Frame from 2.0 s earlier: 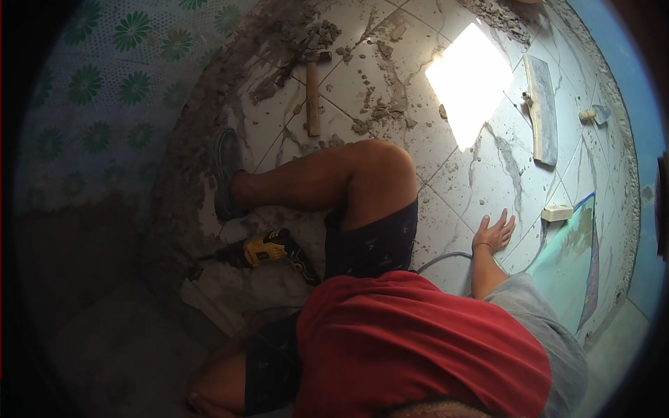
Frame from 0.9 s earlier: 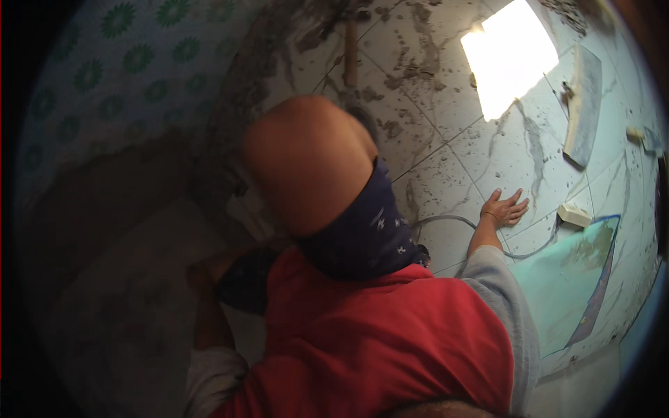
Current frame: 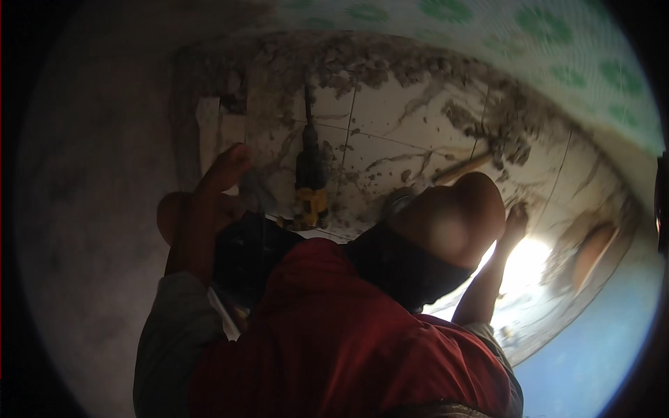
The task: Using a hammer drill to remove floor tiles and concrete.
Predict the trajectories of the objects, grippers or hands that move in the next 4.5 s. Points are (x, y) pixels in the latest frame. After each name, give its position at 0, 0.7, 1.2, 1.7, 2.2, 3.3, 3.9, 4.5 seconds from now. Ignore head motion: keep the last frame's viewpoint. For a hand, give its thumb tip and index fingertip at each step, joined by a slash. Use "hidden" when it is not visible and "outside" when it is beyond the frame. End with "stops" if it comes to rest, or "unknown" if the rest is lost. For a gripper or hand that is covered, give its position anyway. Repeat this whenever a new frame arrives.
yellow and black corded hammer drill: (310, 188) (310, 188) (310, 188) (310, 188) (310, 188) (310, 188) (315, 193) (290, 238)
left hand: (249, 156)/(249, 148) (220, 234)/(215, 226) (314, 289)/(300, 288) (322, 348)/(316, 345) (247, 307)/(243, 310) (302, 214)/(306, 222) (322, 172)/(323, 202) (289, 224)/(298, 233)

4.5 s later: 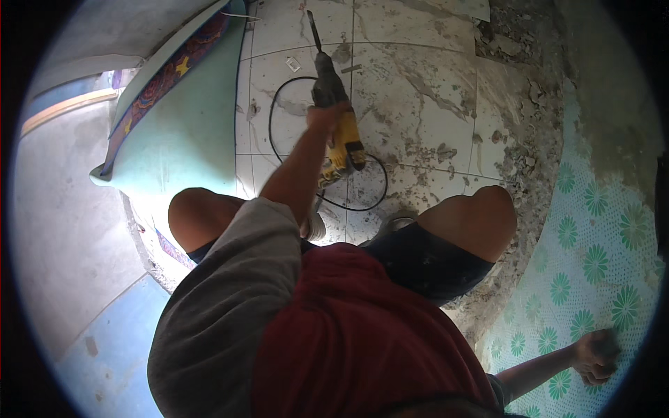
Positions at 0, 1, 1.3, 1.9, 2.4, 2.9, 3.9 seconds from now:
yellow and black corded hammer drill: (337, 117) (245, 149) (246, 150) (272, 135) stops
left hand: (346, 106)/(333, 114) (287, 155)/(266, 140) (290, 155)/(267, 141) (265, 117)/(266, 102) (259, 123)/(256, 121) (248, 138)/(242, 137) (258, 125)/(259, 122)
right hand: (614, 326)/(617, 350) (610, 322)/(628, 338) (607, 326)/(627, 337) (600, 334)/(623, 344) (599, 331)/(623, 341) unknown

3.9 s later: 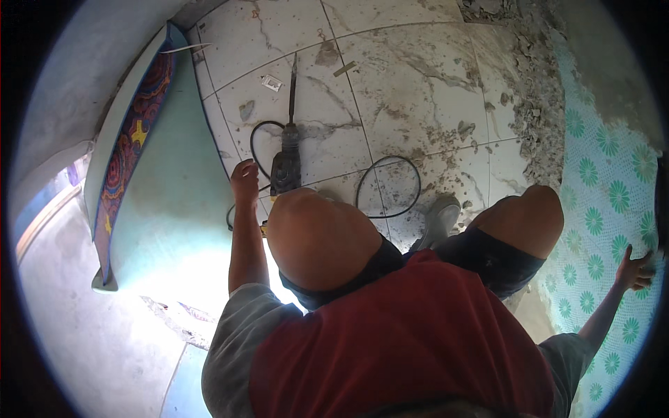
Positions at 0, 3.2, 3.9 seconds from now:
left hand: (255, 166)/(253, 162) (341, 101)/(336, 87) (326, 87)/(321, 77)

